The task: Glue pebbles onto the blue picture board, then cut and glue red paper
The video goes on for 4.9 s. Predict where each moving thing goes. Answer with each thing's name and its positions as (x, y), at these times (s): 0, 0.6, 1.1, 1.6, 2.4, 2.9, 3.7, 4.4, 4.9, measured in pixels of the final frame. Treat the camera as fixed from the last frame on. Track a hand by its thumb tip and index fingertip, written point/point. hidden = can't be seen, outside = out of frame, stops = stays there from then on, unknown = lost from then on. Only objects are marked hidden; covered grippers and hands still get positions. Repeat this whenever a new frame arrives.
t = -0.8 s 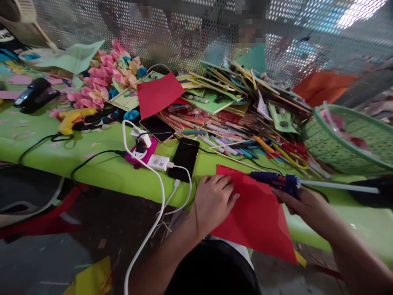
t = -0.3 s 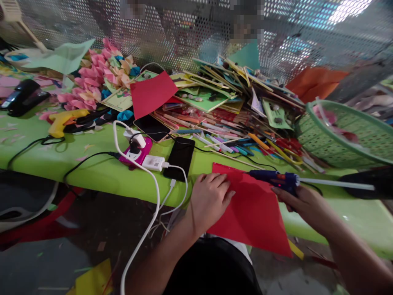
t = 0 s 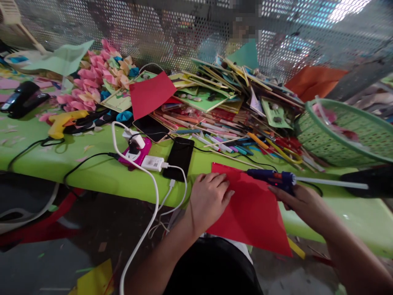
dark blue hot glue gun: (278, 179) (276, 179) (283, 181) (285, 181) (281, 180) (279, 179) (292, 183) (285, 182) (296, 185)
right hand: (268, 187)/(286, 205) (266, 186)/(283, 202) (272, 188)/(291, 207) (275, 188)/(293, 208) (271, 186)/(290, 207) (271, 187)/(290, 206) (280, 189)/(299, 210) (276, 189)/(292, 206) (286, 192)/(295, 206)

